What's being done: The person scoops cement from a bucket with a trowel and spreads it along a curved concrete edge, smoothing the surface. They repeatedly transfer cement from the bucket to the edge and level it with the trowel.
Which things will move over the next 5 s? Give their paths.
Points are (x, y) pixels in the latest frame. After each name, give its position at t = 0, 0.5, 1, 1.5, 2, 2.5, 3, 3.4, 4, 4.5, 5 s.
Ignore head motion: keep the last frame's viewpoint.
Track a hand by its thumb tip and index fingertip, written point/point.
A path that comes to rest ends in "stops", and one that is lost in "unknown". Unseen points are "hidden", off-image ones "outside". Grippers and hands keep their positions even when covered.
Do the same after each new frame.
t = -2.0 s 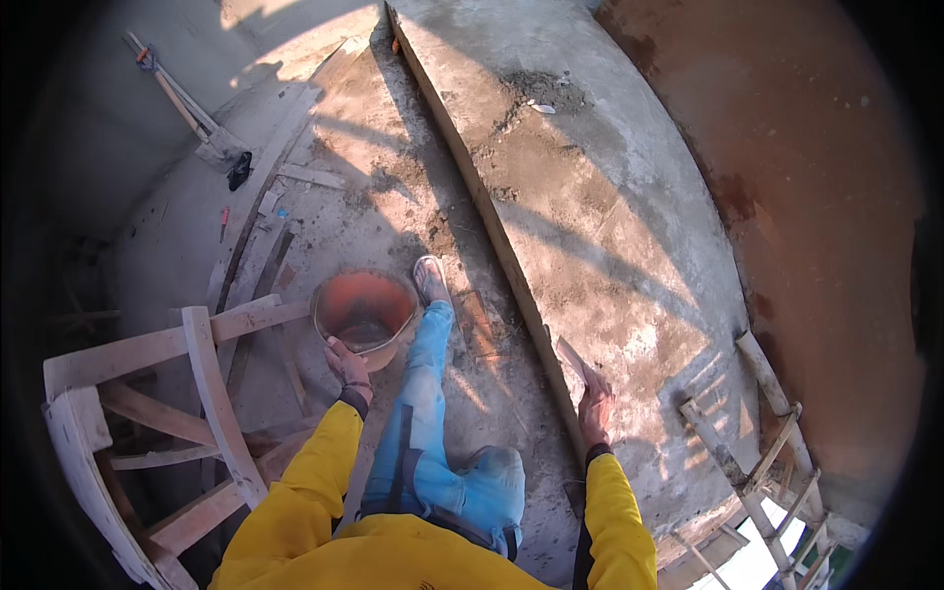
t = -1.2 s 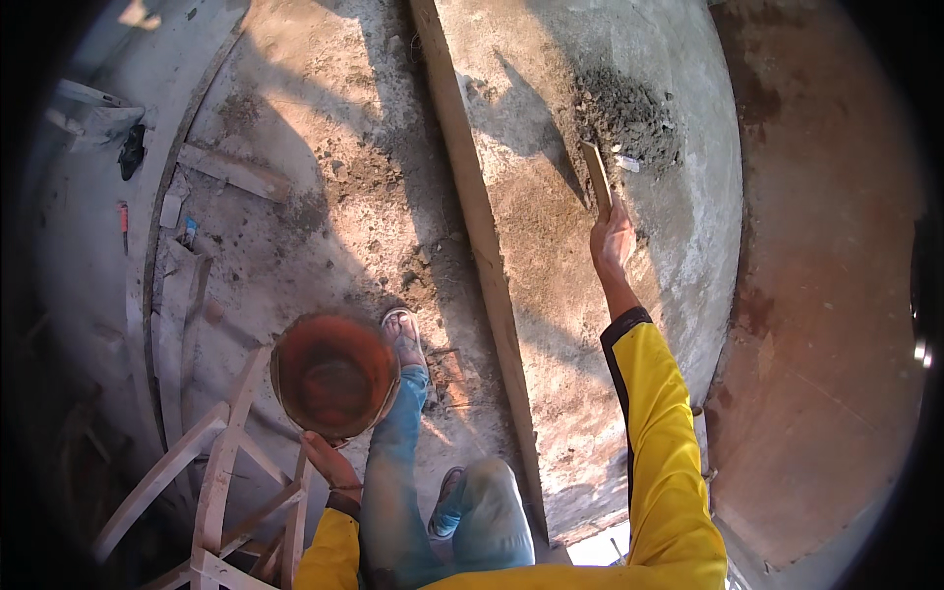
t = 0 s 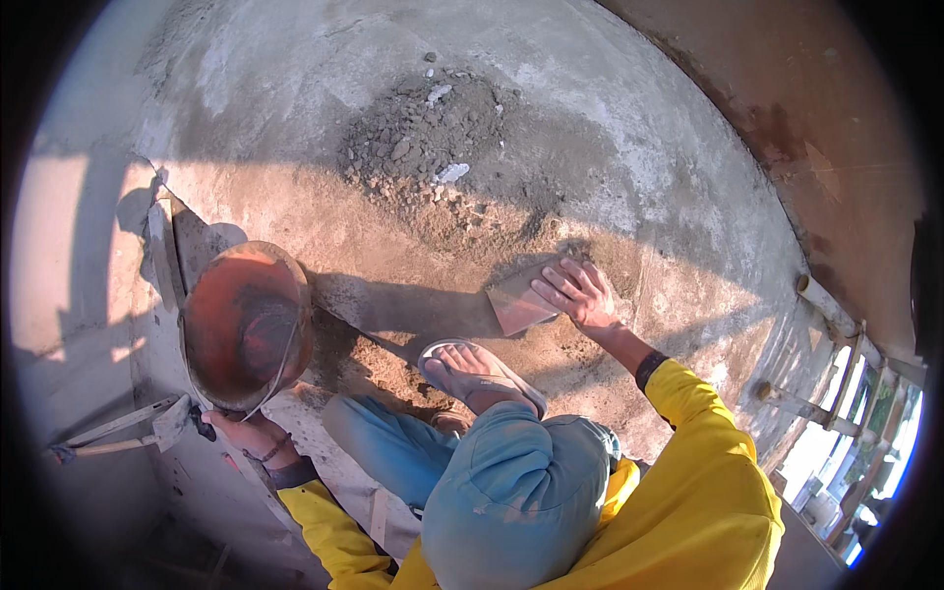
cement-stained orange bucket: (246, 327) (271, 277) (261, 365) (311, 342) (309, 339) (331, 356) (295, 320) (286, 318) (311, 326) (341, 356) (357, 354)
flat rectangular scraping tile: (537, 295) (668, 179) (499, 78) (436, 104) (304, 255) (506, 34) (327, 127) (246, 288) (236, 256) (599, 129) (337, 321)
small elongated white scrap: (451, 173) (451, 173) (451, 173) (451, 173) (451, 173) (451, 173) (451, 173) (451, 173) (451, 173) (451, 173) (300, 357)
left hand: (201, 415)/(215, 381) (203, 308)/(216, 307) (202, 409)/(215, 401) (271, 383)/(282, 372) (272, 379)/(280, 367) (296, 407)/(304, 396) (257, 371)/(266, 357) (244, 362)/(253, 349) (270, 381)/(281, 369) (297, 409)/(307, 394) (318, 413)/(327, 397)
right hand: (563, 296)/(538, 284) (672, 194)/(680, 180) (507, 79)/(523, 59) (453, 124)/(451, 98) (326, 271)/(316, 255) (500, 29)/(521, 13) (331, 124)/(330, 101) (266, 280)/(257, 272) (260, 241)/(245, 244) (594, 124)/(608, 113) (359, 327)/(357, 303)

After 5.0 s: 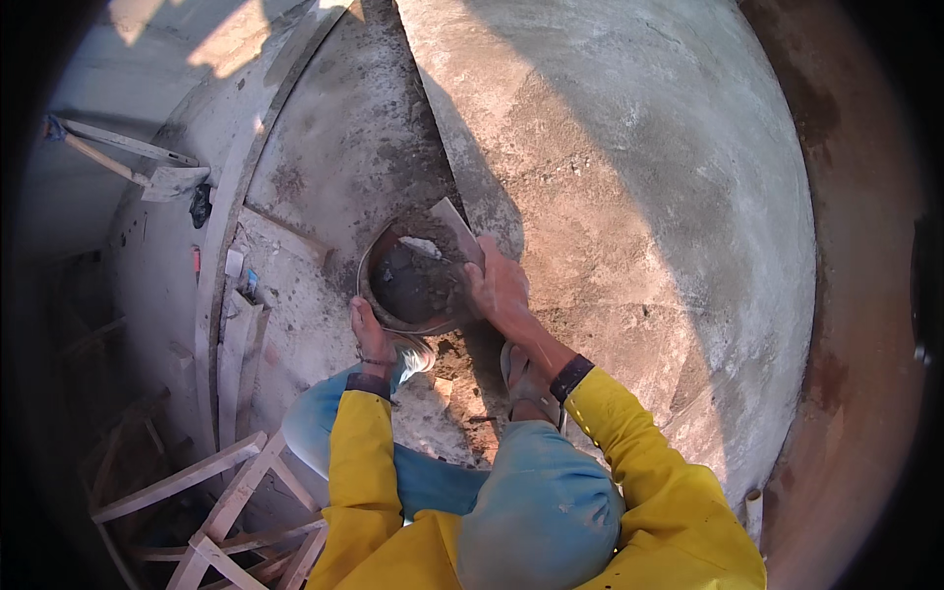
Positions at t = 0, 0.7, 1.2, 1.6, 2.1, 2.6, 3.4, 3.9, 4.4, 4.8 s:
cement-stained orange bucket: (420, 273) (411, 265) (302, 315) (342, 373) (295, 362) stops
flat rectangular scraping tile: (462, 239) (425, 174) (541, 150) (560, 162) (298, 164) (305, 191) (381, 168) (419, 150) (319, 82) (376, 91)
left hand: (351, 298)/(366, 288) (347, 299)/(357, 295) (269, 365)/(283, 352) (343, 420)/(355, 416) (233, 267)/(222, 260) (242, 209)/(234, 204) (249, 209)/(244, 207) (252, 208)/(245, 205) (246, 225)/(239, 218) (247, 232)/(240, 223)
right hand: (479, 263)/(494, 241) (437, 188)/(451, 162) (548, 163)/(560, 135) (560, 162)/(579, 147) (306, 155)/(291, 162) (307, 197)/(296, 204) (384, 179)/(372, 175) (422, 154)/(410, 150) (322, 80)/(314, 84) (375, 91)/(371, 98)

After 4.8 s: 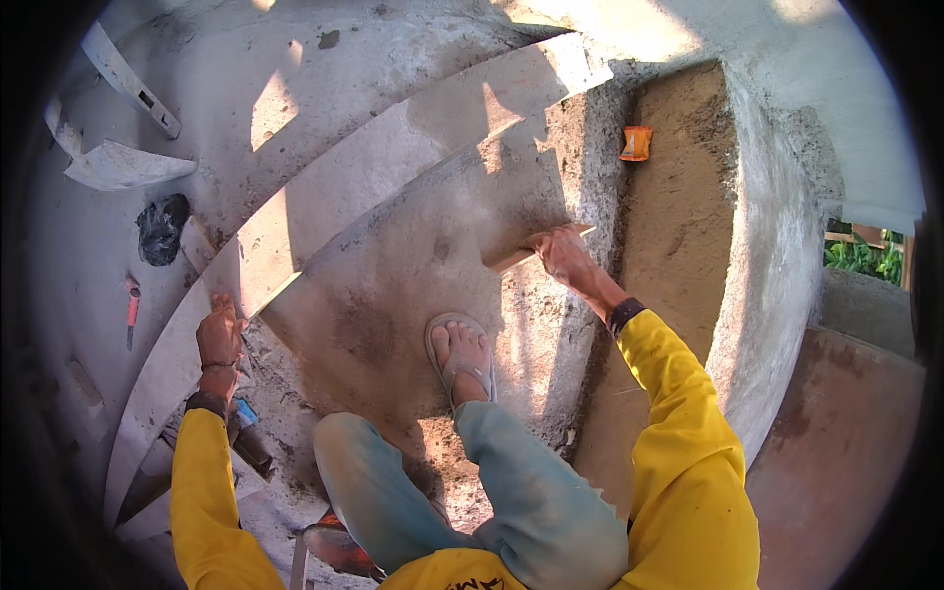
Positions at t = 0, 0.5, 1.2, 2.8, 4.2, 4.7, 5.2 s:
flat rectangular scraping tile: (540, 248) (574, 227) (586, 160) (626, 184) (581, 305) (546, 433) (512, 228)
orange snack wrapper: (636, 143) (636, 143) (636, 143) (636, 143) (541, 278) (501, 193) (514, 248)
left hand: (237, 323)/(223, 297) (224, 323)/(218, 308) (225, 344)/(213, 321) (227, 320)/(221, 292) (231, 293)/(224, 271) stops
right hand: (540, 248)/(526, 248) (586, 228)/(571, 213) (602, 159)/(583, 144) (621, 207)/(630, 207) (589, 332)/(583, 314) (559, 429)/(550, 412) (521, 230)/(500, 214)

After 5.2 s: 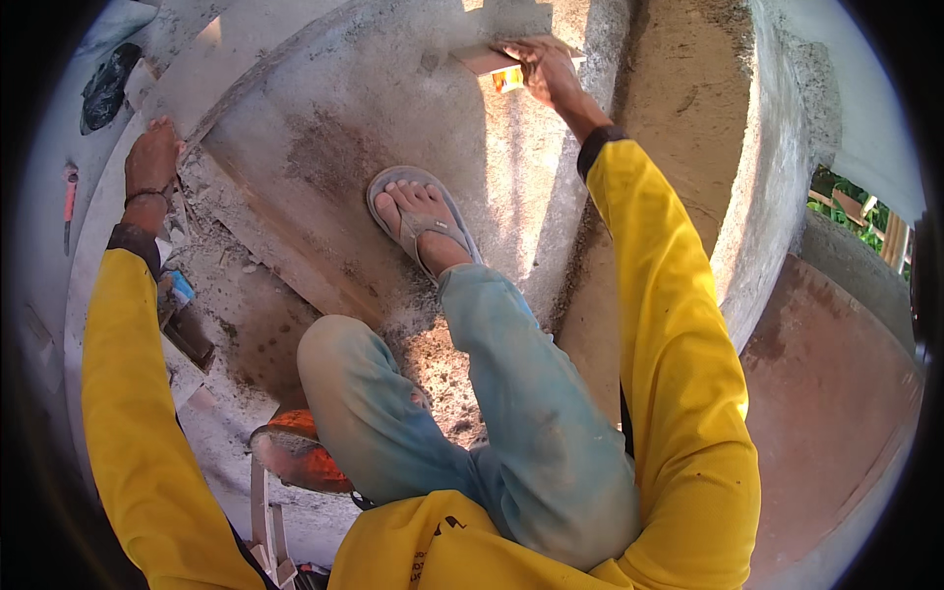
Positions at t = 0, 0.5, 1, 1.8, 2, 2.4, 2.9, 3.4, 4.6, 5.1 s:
flat rectangular scraping tile: (509, 58) (576, 254) (579, 275) (513, 353) (491, 377) (446, 68) (264, 166) (143, 226) (194, 296) (250, 333)
orange snack wrapper: (509, 78) hidden hidden hidden hidden hidden hidden (495, 429) stops
left hand: (171, 139)/(167, 120) (172, 126)/(168, 121) (165, 126)/(163, 119) (176, 123)/(169, 119) (188, 123)/(180, 123) (196, 127)/(189, 129) (206, 128)/(206, 129) (429, 571)/(406, 575) (459, 469)/(452, 461) (344, 468)/(355, 446)
right hand: (519, 60)/(497, 42) (573, 270)/(575, 255) (568, 283)/(580, 280) (501, 222)/(493, 198) (422, 194)/(407, 173) (488, 87)/(480, 62) (286, 138)/(252, 149) (181, 211)/(152, 217) (217, 287)/(198, 292) (247, 319)/(239, 332)

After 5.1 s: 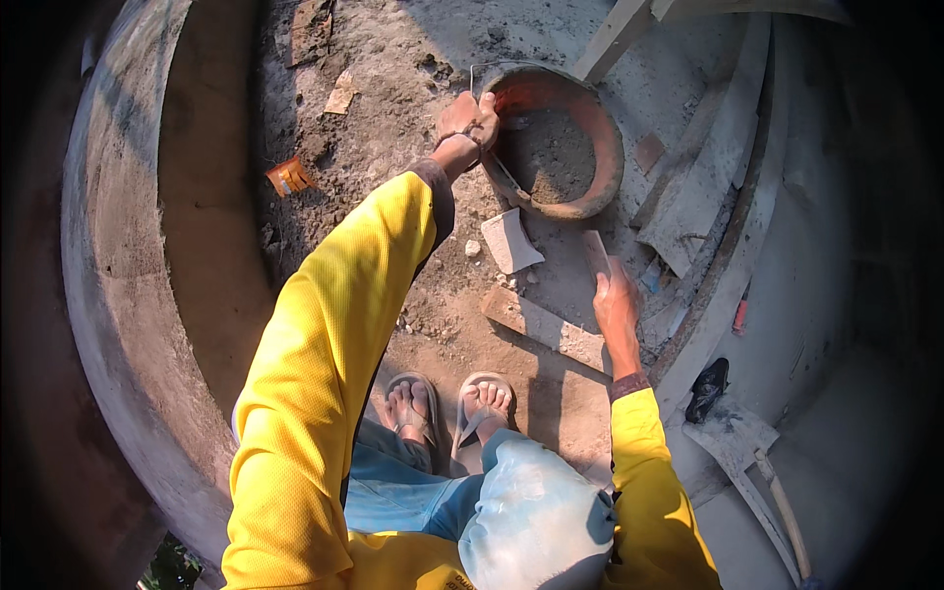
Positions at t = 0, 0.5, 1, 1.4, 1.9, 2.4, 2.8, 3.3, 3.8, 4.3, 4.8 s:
cement-stained orange bucket: (549, 143) (398, 127) (157, 283) (181, 423) (194, 469) (210, 315) (322, 234) (324, 245) (326, 245) (325, 268) (357, 359)
flat rectangular scraping tile: (597, 258) (574, 277) (385, 261) (329, 349) (381, 109) (428, 169) (505, 283) (493, 233) (653, 123) (543, 114) (528, 19)
broken white block: (510, 240) (510, 240) (510, 240) (510, 240) (510, 240) (510, 240) (510, 240) (510, 240) (510, 240) (525, 74) (501, 30)
small reddish tile fragment: (649, 152) (649, 152) (649, 152) (649, 152) (649, 152) (649, 152) (649, 152) (649, 152) (596, 133) (529, 116) (407, 105)
left hand: (492, 93)/(471, 112) (296, 114)/(320, 134) (101, 390)/(112, 372) (150, 521)/(153, 503) (181, 565)/(178, 542) (138, 416)/(151, 401) (247, 273)/(264, 278) (248, 286)/(268, 285) (254, 286)/(272, 290) (252, 300)/(275, 302) (325, 417)/(341, 405)
right hand: (600, 277)/(608, 260) (575, 303)/(578, 284) (405, 271)/(398, 257) (355, 345)/(341, 329) (387, 133)/(382, 116) (447, 179)/(437, 160) (524, 281)/(512, 270) (501, 229)/(492, 219) (636, 147)/(648, 135) (555, 132)/(560, 119) (534, 42)/(529, 26)

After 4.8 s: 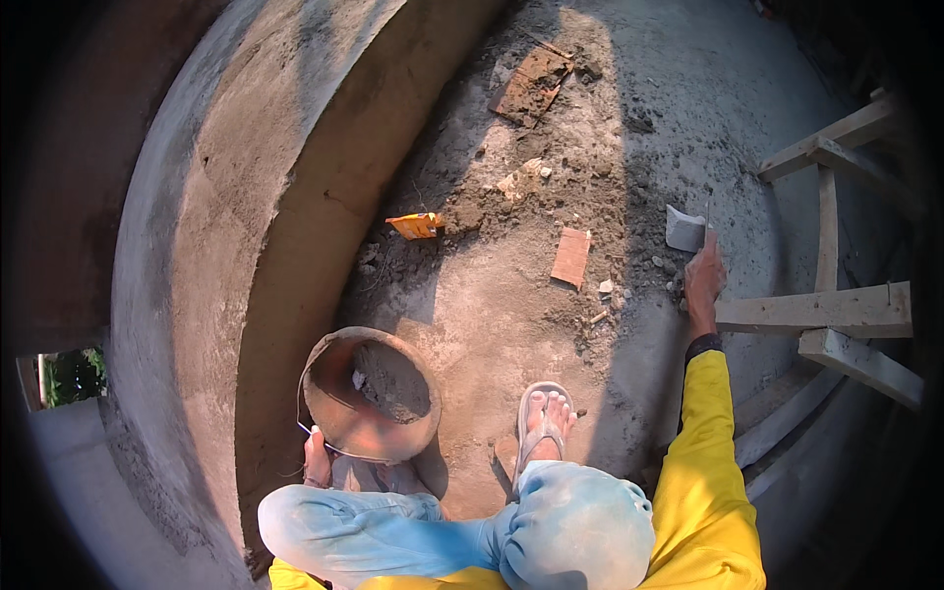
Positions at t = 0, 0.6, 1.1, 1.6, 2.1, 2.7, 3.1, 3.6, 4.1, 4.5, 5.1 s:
cement-stained orange bucket: (370, 394) (402, 419) (424, 452) (419, 453) (420, 450) (407, 452) (415, 456) (406, 453) (416, 454) (411, 454) (398, 448)
flat rectangular scraping tile: (710, 229) (332, 321) (371, 279) (364, 283) (386, 201) (383, 239) (416, 171) (353, 347) (490, 235) (512, 192) (573, 241)
orange snack wrapper: (416, 226) (416, 226) (410, 221) (507, 131) stops
broken white block: (684, 229) (645, 216) stops
left hand: (314, 421)/(332, 416) (344, 466)/(360, 452) (368, 485)/(384, 476) (360, 483)/(374, 474) (364, 484)/(382, 480) (354, 481)/(375, 487) (356, 484)/(378, 492) (350, 478)/(371, 488) (352, 474)/(372, 484) (343, 475)/(364, 485) (317, 478)/(320, 504)
right hand: (699, 253)/(706, 235) (346, 316)/(335, 318) (374, 279)/(366, 285) (368, 278)/(358, 284) (399, 202)/(386, 207) (388, 241)/(381, 245) (411, 174)/(400, 177) (360, 347)/(362, 348) (483, 243)/(489, 242) (517, 190)/(509, 199) (582, 259)/(567, 257)

